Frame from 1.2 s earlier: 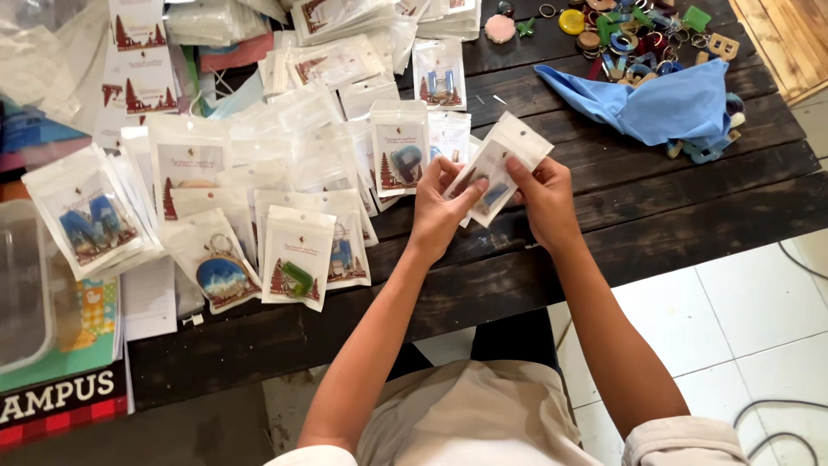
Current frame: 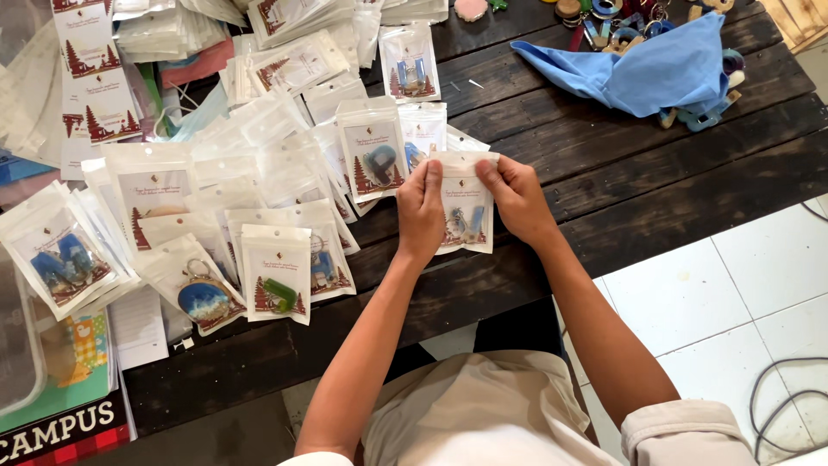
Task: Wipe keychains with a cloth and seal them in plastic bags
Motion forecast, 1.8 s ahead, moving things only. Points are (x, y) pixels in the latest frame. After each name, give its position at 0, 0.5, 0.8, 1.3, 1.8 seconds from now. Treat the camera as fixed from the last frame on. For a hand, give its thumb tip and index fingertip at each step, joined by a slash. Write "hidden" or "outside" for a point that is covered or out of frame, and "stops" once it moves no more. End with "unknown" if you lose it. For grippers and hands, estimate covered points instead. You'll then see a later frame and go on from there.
white plastic pouch with blue keychain: (463, 205) (459, 197) (457, 197) (513, 135) (448, 64)
left hand: (431, 165)/(454, 179) (419, 164)/(440, 184) (415, 165)/(432, 187) (478, 200)/(472, 218) (508, 239)/(489, 252)
right hand: (480, 162)/(473, 182) (463, 169)/(467, 187) (476, 187)/(474, 193) (536, 139)/(530, 146) (473, 57)/(469, 64)

